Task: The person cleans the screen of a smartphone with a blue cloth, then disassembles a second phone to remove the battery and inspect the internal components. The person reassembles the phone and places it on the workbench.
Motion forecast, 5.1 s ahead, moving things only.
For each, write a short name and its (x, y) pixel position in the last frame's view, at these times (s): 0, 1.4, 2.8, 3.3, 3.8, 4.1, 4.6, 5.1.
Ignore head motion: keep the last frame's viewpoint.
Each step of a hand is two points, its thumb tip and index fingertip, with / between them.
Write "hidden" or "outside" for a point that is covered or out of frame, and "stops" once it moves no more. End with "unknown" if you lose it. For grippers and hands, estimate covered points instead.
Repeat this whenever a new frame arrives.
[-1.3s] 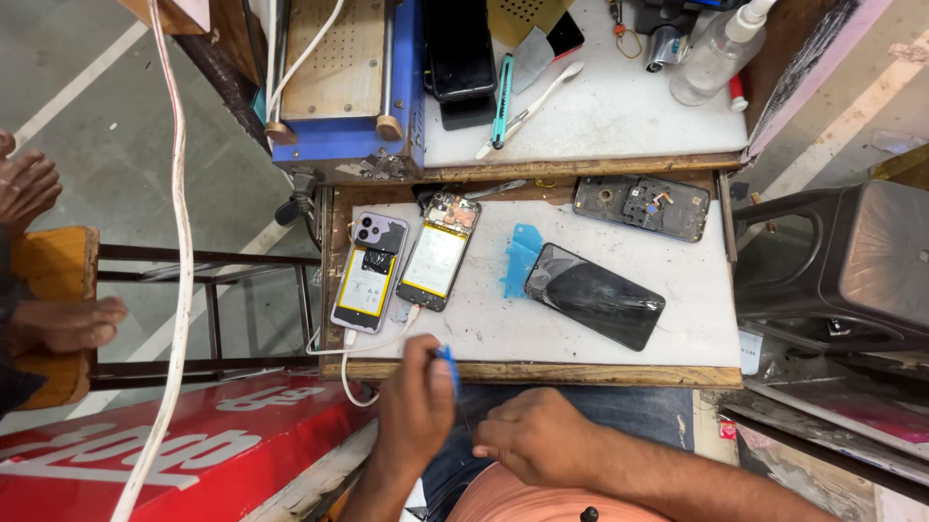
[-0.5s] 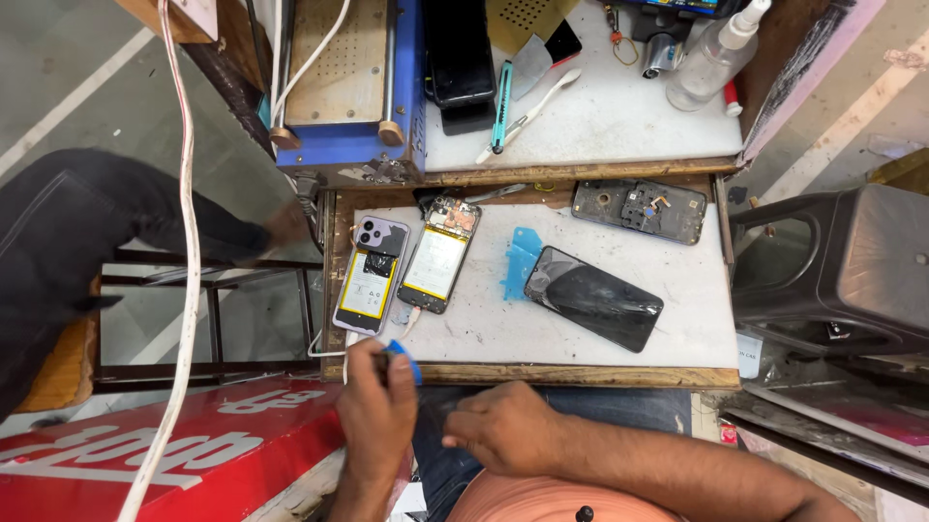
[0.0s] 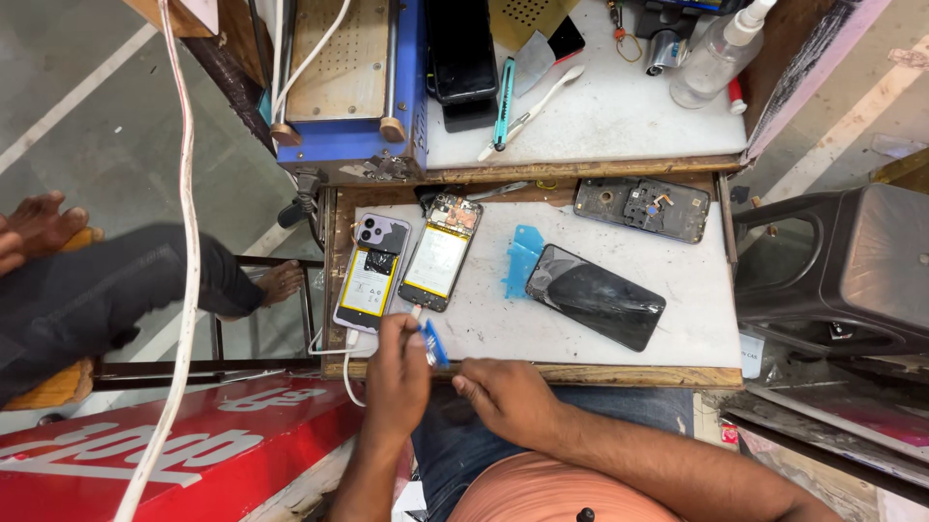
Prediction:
round blue wire spool with yellow label: (434, 344) (516, 346) stops
black smartphone with cracked screen: (595, 297) (556, 265) (571, 266) (583, 268) (593, 289) (593, 292) (590, 298) (601, 301)
thin blue plastic film: (521, 261) (490, 247) (510, 285) (527, 290) (551, 304) stops
left hand: (421, 336)/(417, 323) (509, 275)/(499, 271) (492, 261)/(490, 246) (507, 263)/(506, 246) (551, 274)/(545, 255) (540, 255)/(537, 241) (391, 386)/(384, 379) (532, 286)/(526, 257)
right hand: (456, 388)/(467, 389) (548, 304)/(574, 243) (513, 272)/(521, 252) (530, 271)/(533, 254) (629, 261)/(626, 252) (636, 271)/(633, 262) (603, 277)/(598, 253) (615, 352)/(627, 276)

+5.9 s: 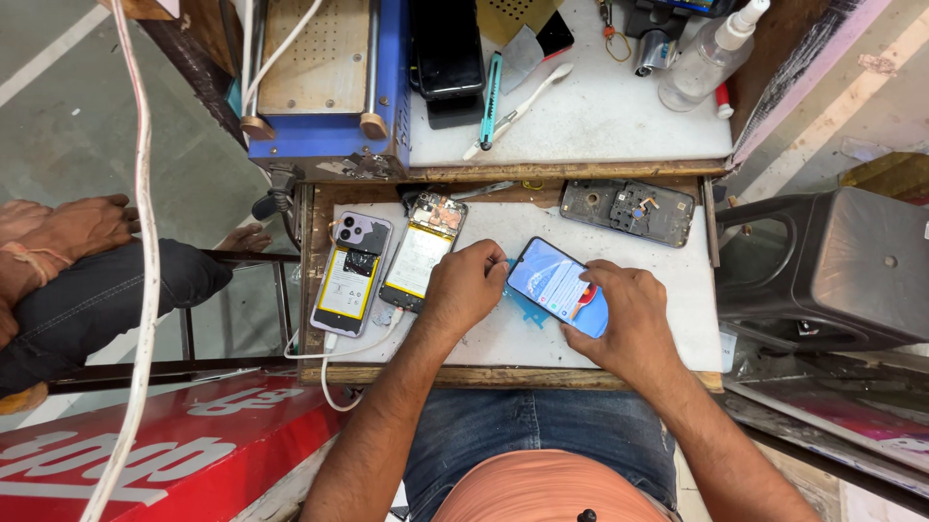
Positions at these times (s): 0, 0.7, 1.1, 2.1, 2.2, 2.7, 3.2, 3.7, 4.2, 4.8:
black smartphone with cracked screen: (563, 290) (568, 266) (561, 272) (517, 257) (498, 183) (358, 16) (362, 17) (361, 7) (366, 14) (369, 17)
thin blue plastic film: (530, 309) (519, 255) (518, 234) (505, 191) (513, 171) (402, 22) (403, 22) (401, 14) stops
left hand: (505, 266)/(500, 264) (521, 281)/(500, 250) (538, 292)/(550, 282) (486, 261)/(525, 231) (491, 228)/(479, 166) (398, 49)/(362, 12) (389, 52)/(361, 10) (391, 47)/(371, 3) stops
right hand: (572, 330)/(585, 274) (564, 310)/(597, 265) (560, 325)/(593, 276) (594, 333)/(600, 292) (587, 332)/(588, 297) (581, 341)/(578, 318) (577, 335)/(571, 319) (578, 332)/(571, 320) (579, 337)/(573, 324) (580, 339)/(574, 327)

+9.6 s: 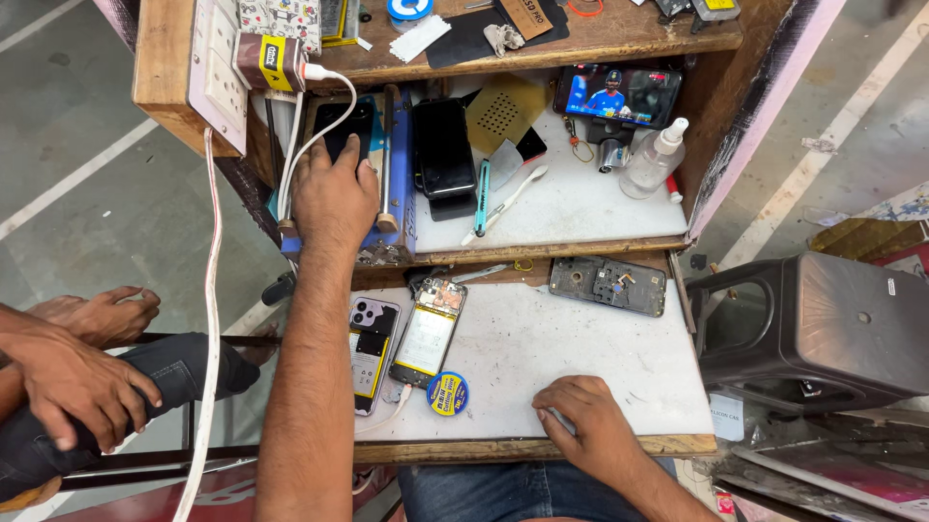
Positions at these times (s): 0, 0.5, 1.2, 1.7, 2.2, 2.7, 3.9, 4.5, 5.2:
black smartphone with cracked screen: (343, 135) (342, 135) (342, 135) (341, 139) (343, 159) stops
left hand: (366, 164)/(352, 137) (366, 168)/(353, 138) (364, 167)/(350, 139) (364, 167)/(351, 138) (384, 212)/(365, 181) (443, 417)/(428, 392) (162, 344)/(150, 341) (155, 362)/(144, 361) (385, 442)/(379, 437)

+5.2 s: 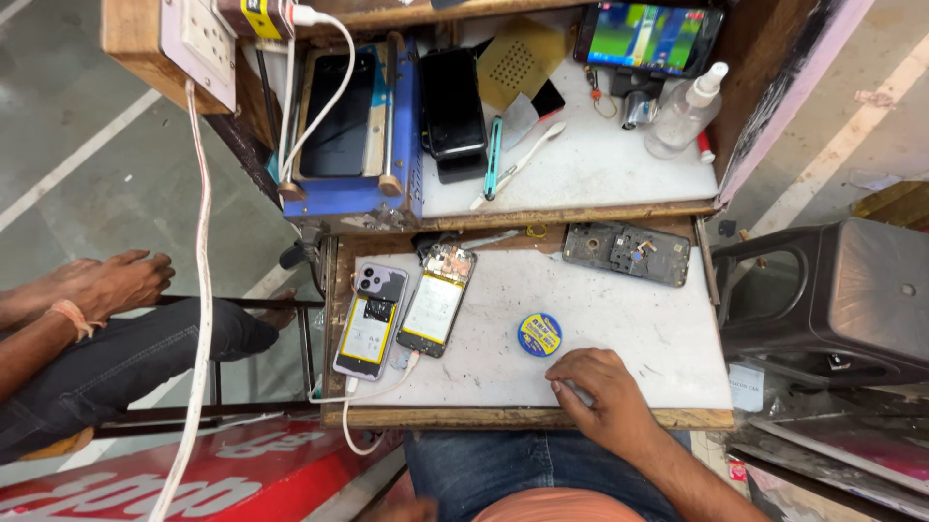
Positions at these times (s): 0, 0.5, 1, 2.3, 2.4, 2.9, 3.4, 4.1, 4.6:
opened black phone with exposed battery and copper board: (437, 300) (437, 300) (437, 300) (505, 278) (504, 279) (510, 281) (517, 273) (517, 273) (508, 282)
white charging cable: (369, 396) (369, 396) (369, 396) (369, 396) (369, 396) (378, 372) (374, 365) (371, 343) (371, 343)
left hand: (380, 407)/(375, 402) (497, 360)/(487, 356) (497, 349)/(486, 352) (514, 322)/(480, 280) (493, 320)/(453, 281) (476, 337)/(461, 326) (464, 323)/(453, 309) (528, 281)/(532, 266) (489, 285)/(482, 263)
right hand: (557, 386)/(552, 376) (555, 383)/(550, 373) (553, 387)/(548, 375) (540, 266)/(521, 270) (549, 260)/(531, 265) (560, 259)/(544, 259) (565, 255)/(547, 250) (547, 262)/(529, 253) (554, 258)/(533, 251)

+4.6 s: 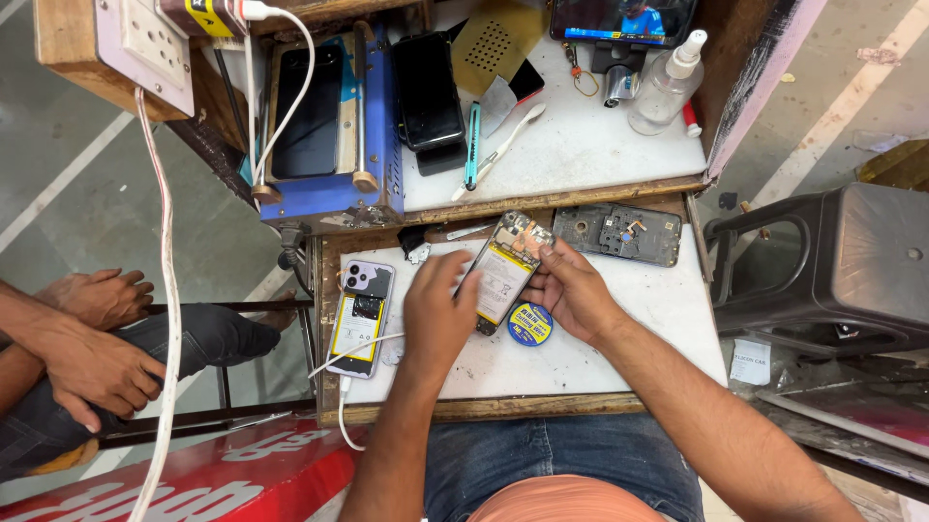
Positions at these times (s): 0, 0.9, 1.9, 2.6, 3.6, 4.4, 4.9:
opened black phone with exposed battery and copper board: (504, 271) (482, 267) (489, 267) (492, 277) (528, 259) stops
metal tweezers: (467, 232) (467, 232) (467, 232) (467, 232) (467, 232) (486, 229) (498, 227)
left hand: (479, 278)/(471, 255) (471, 324)/(459, 296) (469, 325)/(458, 298) (460, 324)/(459, 298) (457, 233)/(451, 233) (467, 247)/(470, 236) (477, 237)/(479, 228)
right hand: (546, 245)/(524, 239) (475, 317)/(467, 267) (515, 279)/(523, 237) (532, 276)/(524, 251) (578, 232)/(553, 225) (580, 230)/(555, 223) (584, 229)/(561, 220)

